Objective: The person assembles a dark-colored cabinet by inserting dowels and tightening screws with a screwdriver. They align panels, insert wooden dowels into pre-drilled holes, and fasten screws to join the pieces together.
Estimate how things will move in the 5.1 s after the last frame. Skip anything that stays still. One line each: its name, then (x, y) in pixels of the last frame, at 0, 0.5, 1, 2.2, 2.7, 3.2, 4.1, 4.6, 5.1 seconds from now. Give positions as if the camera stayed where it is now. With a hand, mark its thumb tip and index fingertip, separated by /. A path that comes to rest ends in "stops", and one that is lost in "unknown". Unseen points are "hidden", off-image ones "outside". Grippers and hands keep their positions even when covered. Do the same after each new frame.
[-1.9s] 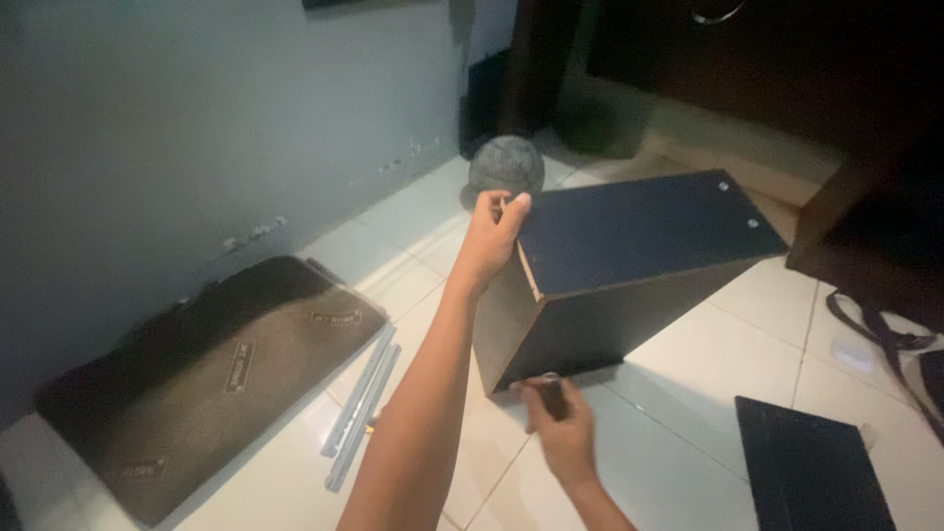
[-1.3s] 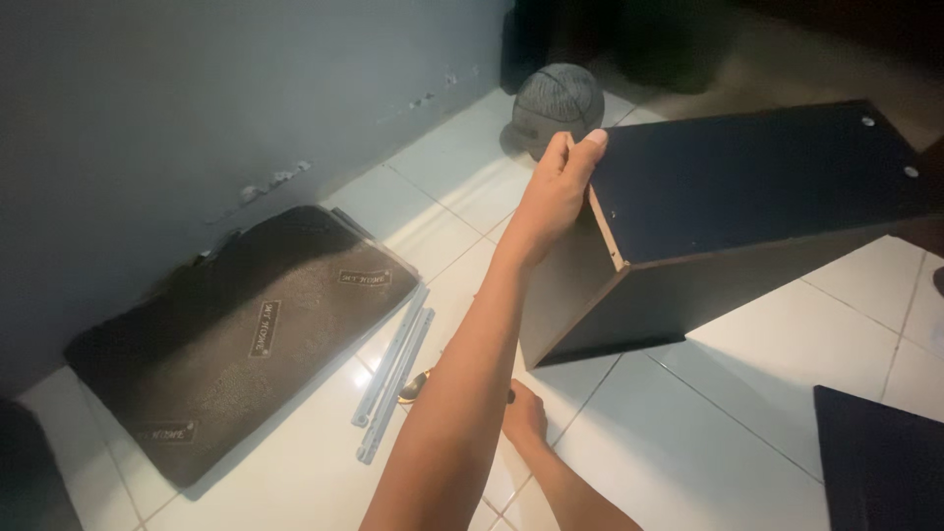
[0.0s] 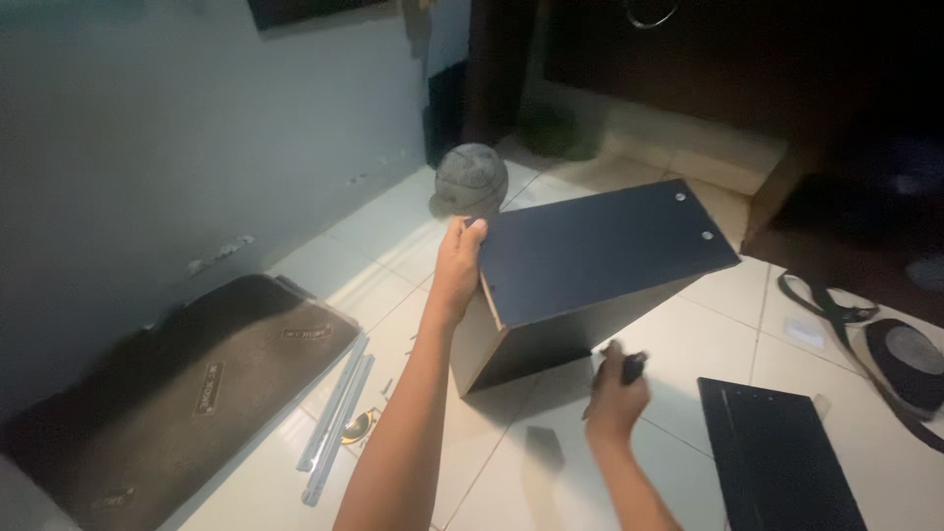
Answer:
black-handled screwdriver: (619, 379) (729, 337) (717, 332) (745, 309) (746, 319) (745, 347) (759, 312) (799, 312) (891, 374)
short dark panel with two cam locks: (602, 251) (602, 266) (606, 271) (593, 256) (588, 221) (589, 228) (608, 230) (637, 211) (759, 236)
partly assembled dark drawer frame: (549, 342) (549, 342) (555, 348) (552, 338) (557, 322) (554, 333) (565, 338) (557, 331) (572, 314)
left hand: (479, 223)/(488, 225) (482, 235)/(490, 241) (483, 238)/(491, 242) (471, 216)/(483, 229) (463, 198)/(455, 213) (454, 193)/(450, 205) (464, 225)/(453, 198) (467, 227)/(455, 197) (646, 282)/(646, 263)
right hand: (612, 350)/(598, 366) (732, 282)/(707, 303) (710, 274)/(703, 294) (741, 261)/(734, 283) (714, 286)/(708, 271) (721, 312)/(705, 330) (739, 267)/(742, 296) (790, 269)/(793, 291) (892, 334)/(872, 347)

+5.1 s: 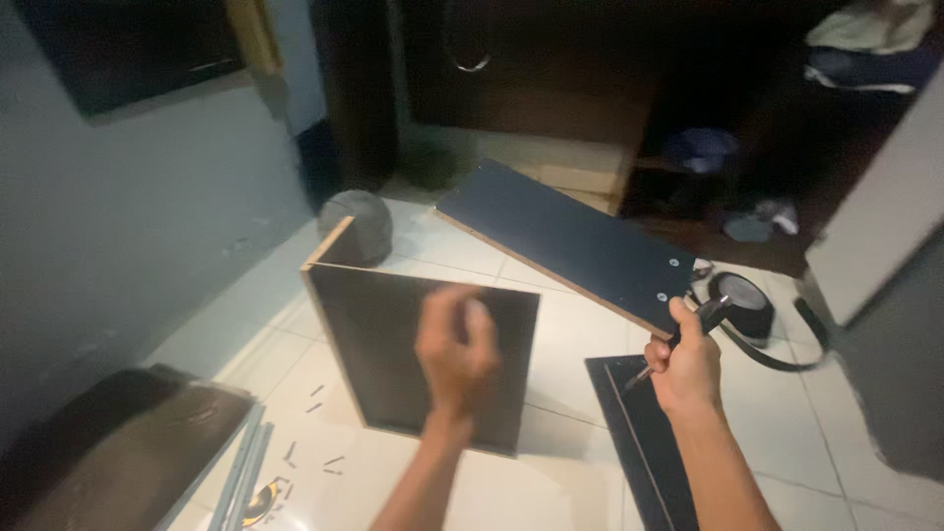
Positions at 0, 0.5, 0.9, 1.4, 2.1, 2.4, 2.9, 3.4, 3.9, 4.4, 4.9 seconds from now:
black-handled screwdriver: (684, 335) (775, 454) (808, 505) (810, 472) (591, 521) outside (471, 483) (461, 430) (460, 426) (475, 415) (467, 439)
short dark panel with two cam locks: (572, 245) (667, 342) (685, 391) (690, 414) (575, 480) (487, 529) (425, 496) (404, 475) (394, 473) (398, 465) (354, 452)
left hand: (473, 308)/(470, 291) (654, 376)/(642, 372) (658, 415)/(661, 413) (666, 442)/(670, 463) (526, 407)/(561, 431) (452, 427)/(482, 461) (375, 432)/(415, 433) (370, 470)/(367, 445) (375, 496)/(364, 487) (384, 497)/(367, 480) (339, 469)/(326, 461)
right hand: (676, 303)/(668, 317) (760, 424)/(750, 446) (779, 470)/(769, 461) (770, 446)/(777, 443) (575, 495)/(581, 454) outside/(496, 496) (440, 508)/(451, 479) (439, 447)/(436, 432) (433, 438)/(421, 426) (448, 417)/(440, 398) (466, 422)/(453, 434)

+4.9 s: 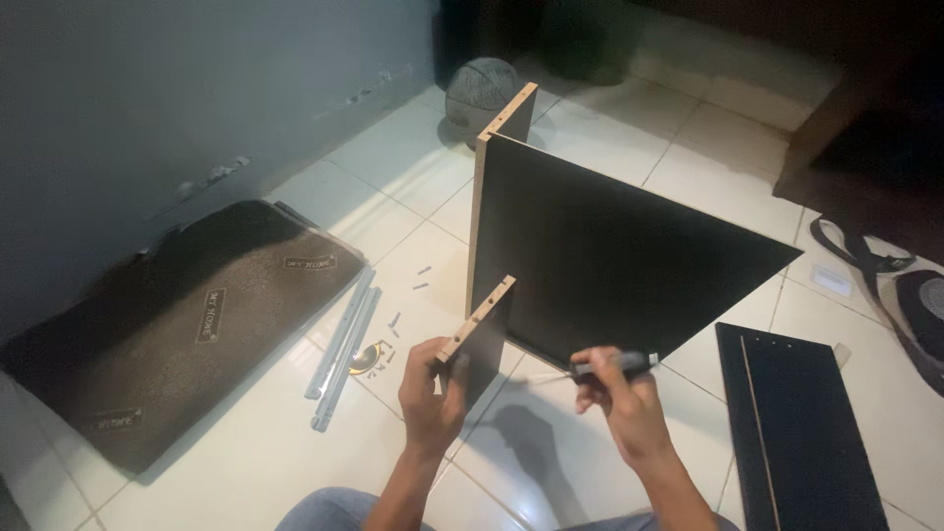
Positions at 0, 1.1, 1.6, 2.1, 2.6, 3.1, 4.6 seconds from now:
black-handled screwdriver: (594, 370) (517, 389) (519, 393) (518, 401) (526, 394) (536, 409) (526, 419)
left hand: (462, 358)/(451, 347) (445, 346)/(440, 324) (445, 347)/(441, 325) (448, 349)/(447, 325) (453, 355)/(447, 333) (459, 367)/(459, 342) (444, 359)/(462, 342)
right hand: (600, 354)/(577, 359) (533, 408)/(520, 382) (528, 412)/(521, 381) (520, 431)/(518, 388) (532, 425)/(526, 391) (569, 419)/(541, 400) (541, 412)/(523, 442)

